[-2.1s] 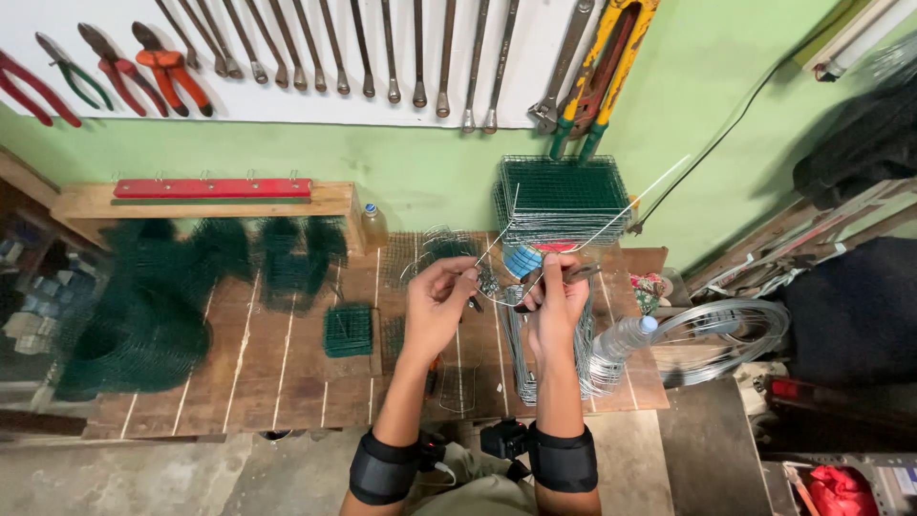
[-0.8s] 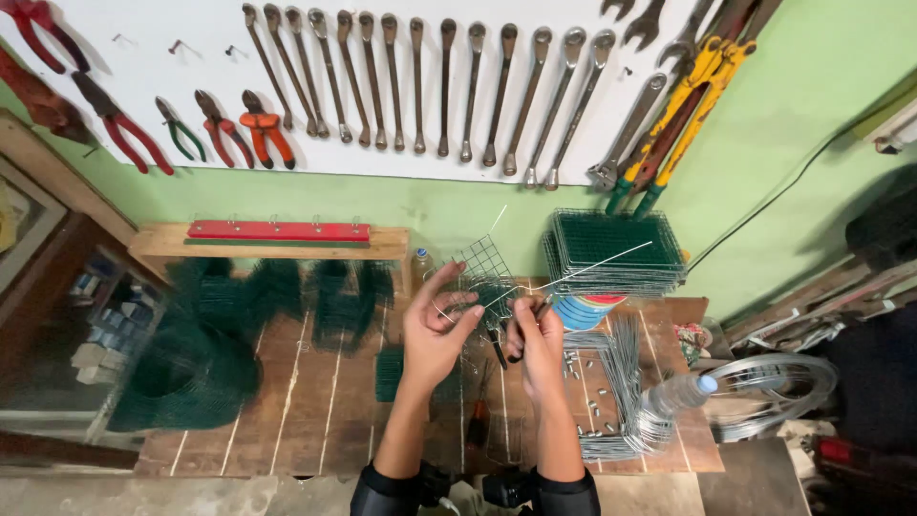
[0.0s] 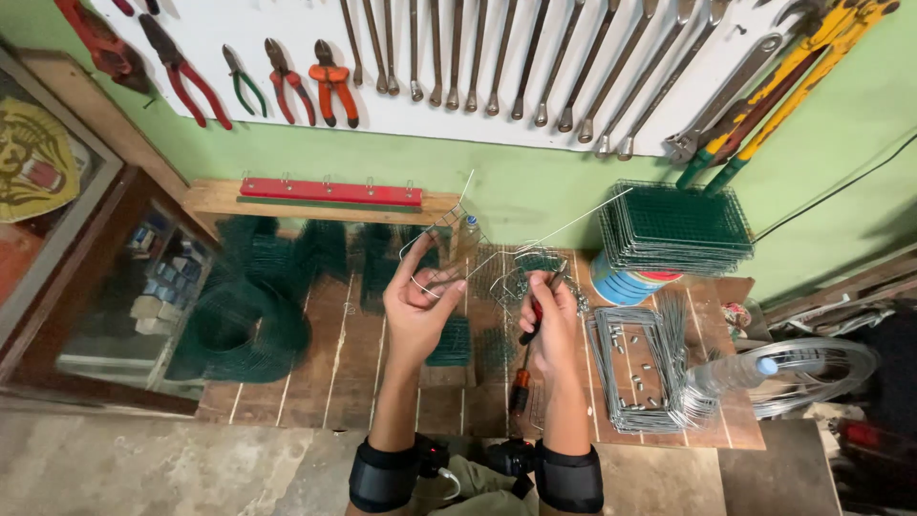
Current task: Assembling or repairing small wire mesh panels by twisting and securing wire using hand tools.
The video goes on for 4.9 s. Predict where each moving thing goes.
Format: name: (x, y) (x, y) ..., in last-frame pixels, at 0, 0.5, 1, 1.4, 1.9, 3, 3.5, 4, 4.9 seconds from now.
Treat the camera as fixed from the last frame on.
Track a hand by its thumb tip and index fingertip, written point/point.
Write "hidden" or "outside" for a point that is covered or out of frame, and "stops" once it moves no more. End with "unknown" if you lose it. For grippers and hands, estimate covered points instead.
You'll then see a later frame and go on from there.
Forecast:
small wire mesh piece with long bent wire: (456, 255) (428, 265) (437, 266) (437, 258) (440, 258) (448, 292) (459, 299) (463, 279) (425, 287)
red and black needle-nose pliers: (539, 305) (557, 309) (572, 316) (539, 333) (529, 365) (545, 373) stops
left hand: (461, 286)/(428, 236) (432, 297)/(398, 244) (443, 297)/(413, 249) (446, 291)/(415, 247) (445, 287)/(421, 250) (443, 320)/(441, 252) (447, 297)/(448, 251) (451, 291)/(446, 233) (424, 314)/(419, 245)
right hand: (537, 279)/(533, 280) (556, 309)/(567, 285) (571, 311)/(574, 308) (531, 331)/(535, 328) (521, 365)/(528, 353) (513, 272)/(506, 295) (532, 272)/(504, 306) (513, 330)/(519, 331) (521, 374)/(522, 354)

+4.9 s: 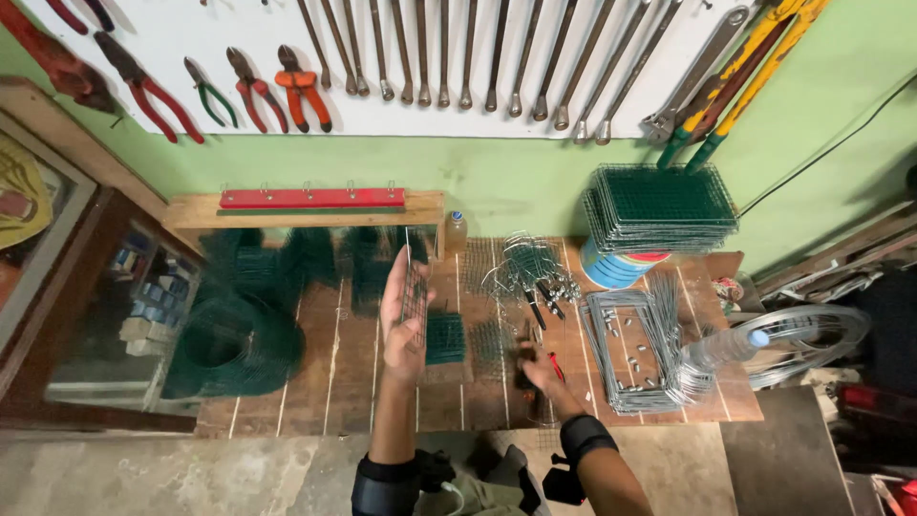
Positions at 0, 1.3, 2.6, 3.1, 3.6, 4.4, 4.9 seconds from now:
small wire mesh piece with long bent wire: (413, 294) (497, 298) (513, 304) (514, 315) (516, 319) stops
screwdriver with orange and black handle: (527, 376) (624, 329) (672, 349) (665, 353) (690, 356) (684, 362) (683, 360)
left hand: (414, 322)/(404, 249) (503, 286)/(503, 262) (522, 294)/(523, 271) (521, 302)/(523, 282) (526, 306)/(531, 285) (535, 308)/(539, 291) (534, 306)/(537, 295)
right hand: (519, 367)/(519, 347) (608, 336)/(590, 299) (624, 350)/(615, 305) (621, 354)/(612, 310) (656, 349)/(617, 304) (652, 335)/(608, 317) (648, 335)/(606, 319)

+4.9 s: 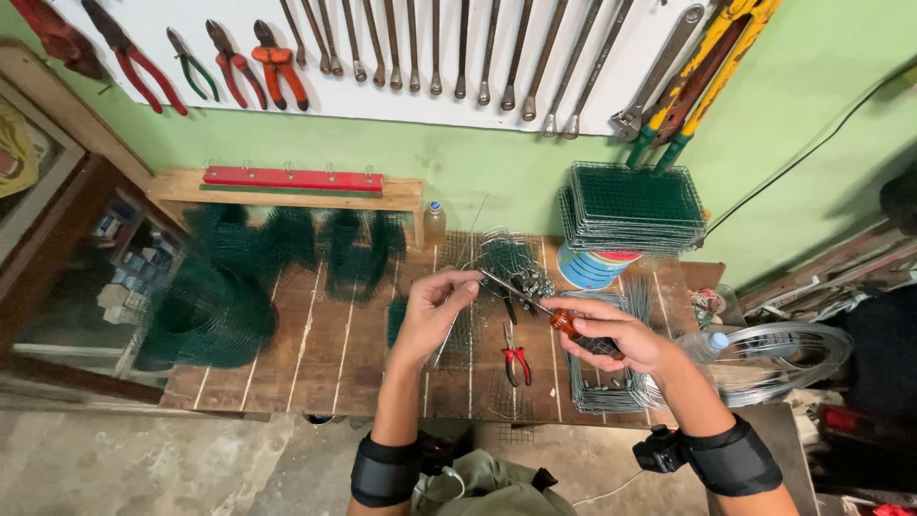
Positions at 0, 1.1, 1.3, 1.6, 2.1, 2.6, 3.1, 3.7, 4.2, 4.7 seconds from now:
screwdriver with orange and black handle: (563, 322) (552, 311) (548, 311) (534, 306) (552, 324) (551, 315) (553, 306) (552, 322) stops
right hand: (579, 320)/(545, 306) (562, 318)/(536, 297) (554, 325)/(537, 298) (555, 326)/(535, 298) (557, 332)/(532, 302) (552, 326)/(537, 296) (556, 319)/(543, 293) (547, 344)/(531, 297) (556, 332)/(529, 298) (555, 329)/(534, 300)

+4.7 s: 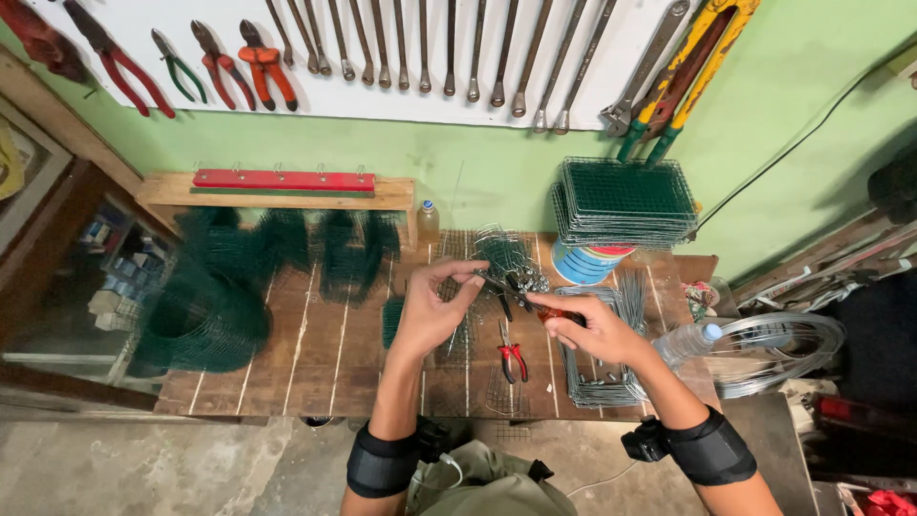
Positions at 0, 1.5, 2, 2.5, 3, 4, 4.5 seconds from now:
left hand: (479, 284)/(485, 265) (488, 280)/(484, 280) (484, 279)/(482, 278) (481, 279)/(476, 277) (476, 287)/(467, 286) (479, 288)/(473, 288) (479, 285)/(479, 279)
right hand: (550, 323)/(528, 294) (563, 318)/(546, 290) (561, 312)/(547, 287) (561, 300)/(542, 284) (558, 327)/(539, 297) (554, 323)/(538, 296) (549, 325)/(537, 290)

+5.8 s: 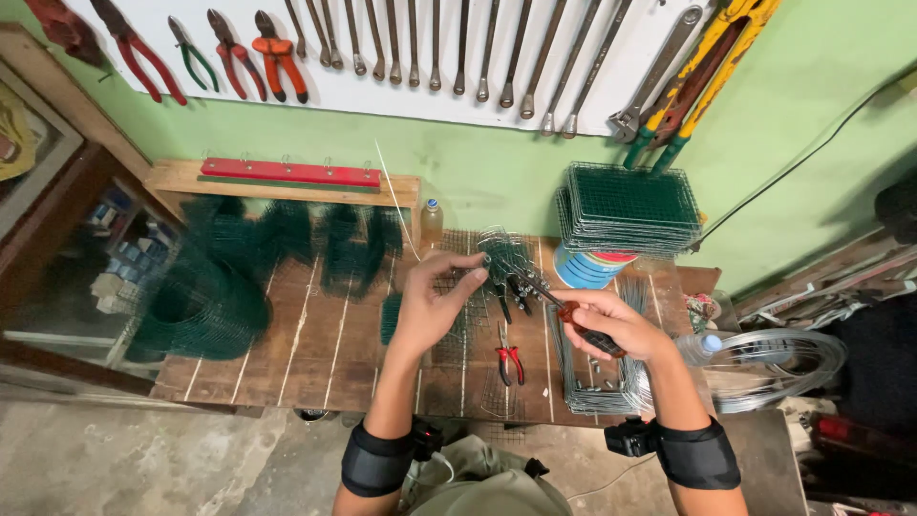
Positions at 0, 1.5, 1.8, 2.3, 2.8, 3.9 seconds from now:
small wire mesh piece with long bent wire: (449, 284) (457, 299) stops
screwdriver with orange and black handle: (567, 311) (561, 325) (561, 333) (556, 314) (571, 320) (567, 317)
left hand: (481, 275)/(480, 259) (484, 289)/(490, 283) (485, 294)/(488, 292) (485, 291)/(483, 290) (491, 304)/(487, 300) (495, 299)/(491, 297)
right hand: (578, 309)/(547, 292) (562, 333)/(536, 306) (568, 333)/(533, 312) (556, 323)/(532, 297) (570, 330)/(545, 307) (564, 325)/(547, 301)

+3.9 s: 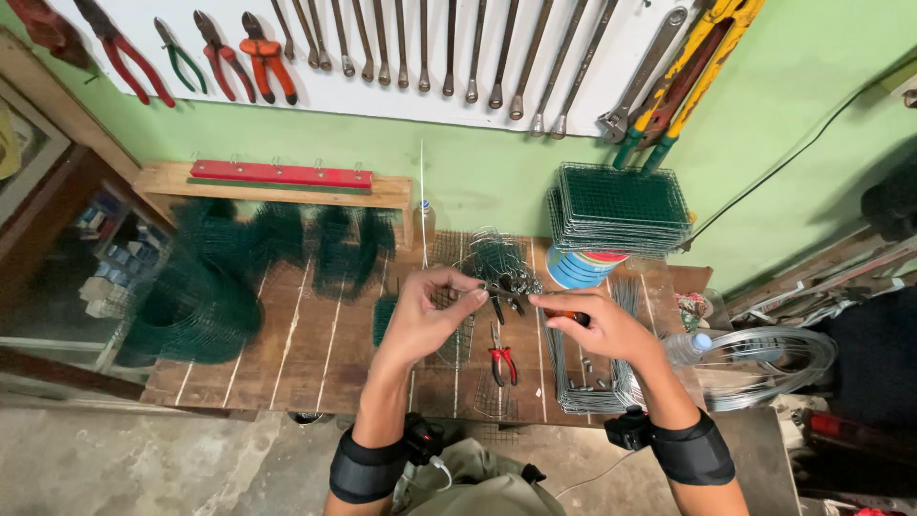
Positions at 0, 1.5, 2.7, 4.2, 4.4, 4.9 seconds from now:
small wire mesh piece with long bent wire: (447, 300) (449, 298) (428, 267) (397, 250) (391, 250) (380, 247)
red and black needle-nose pliers: (502, 357) (502, 357) (502, 357) (471, 261) (462, 259) (451, 256)
screwdriver with orange and black handle: (556, 312) (569, 302) (516, 337) (502, 336) stops
left hand: (482, 295)/(479, 293) (483, 293)/(482, 273) (452, 257)/(447, 242) (427, 249)/(427, 236) (422, 248)/(423, 236) (412, 248)/(414, 235)
right hand: (553, 320)/(536, 297) (550, 315)/(550, 293) (511, 344)/(509, 323) (455, 273)/(469, 264) (447, 270)/(459, 257) (437, 268)/(448, 252)

